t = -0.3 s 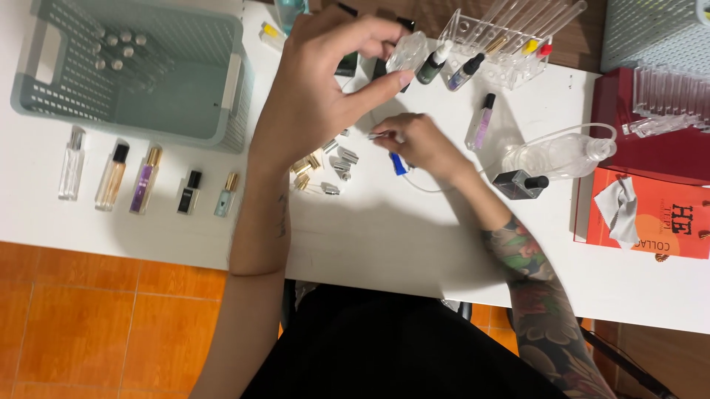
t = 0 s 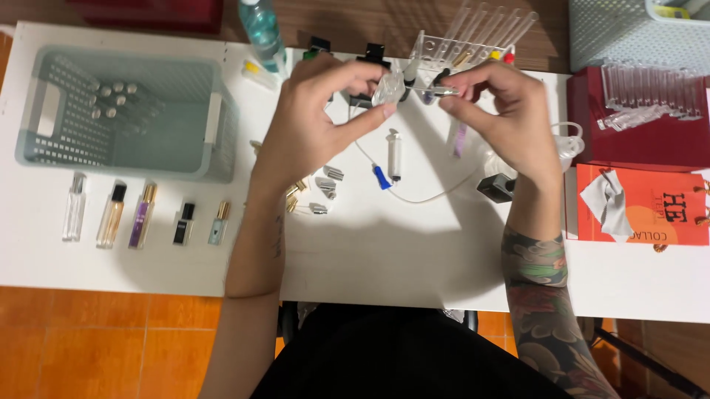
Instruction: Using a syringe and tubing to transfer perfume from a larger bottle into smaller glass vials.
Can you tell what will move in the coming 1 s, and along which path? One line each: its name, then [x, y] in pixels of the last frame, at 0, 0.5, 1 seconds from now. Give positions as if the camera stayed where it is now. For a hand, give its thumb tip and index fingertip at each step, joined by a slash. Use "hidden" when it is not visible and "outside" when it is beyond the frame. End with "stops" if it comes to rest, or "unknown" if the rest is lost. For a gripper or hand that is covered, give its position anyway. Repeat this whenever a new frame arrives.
clear glass vial: [388, 89] [431, 125] [438, 129]
silver metal cap: [443, 91] [487, 118] [473, 121]
left hand: [393, 112]/[383, 75] [431, 144]/[433, 114] [437, 147]/[437, 121]
right hand: [444, 104]/[447, 84] [487, 127]/[497, 108] [473, 135]/[484, 114]

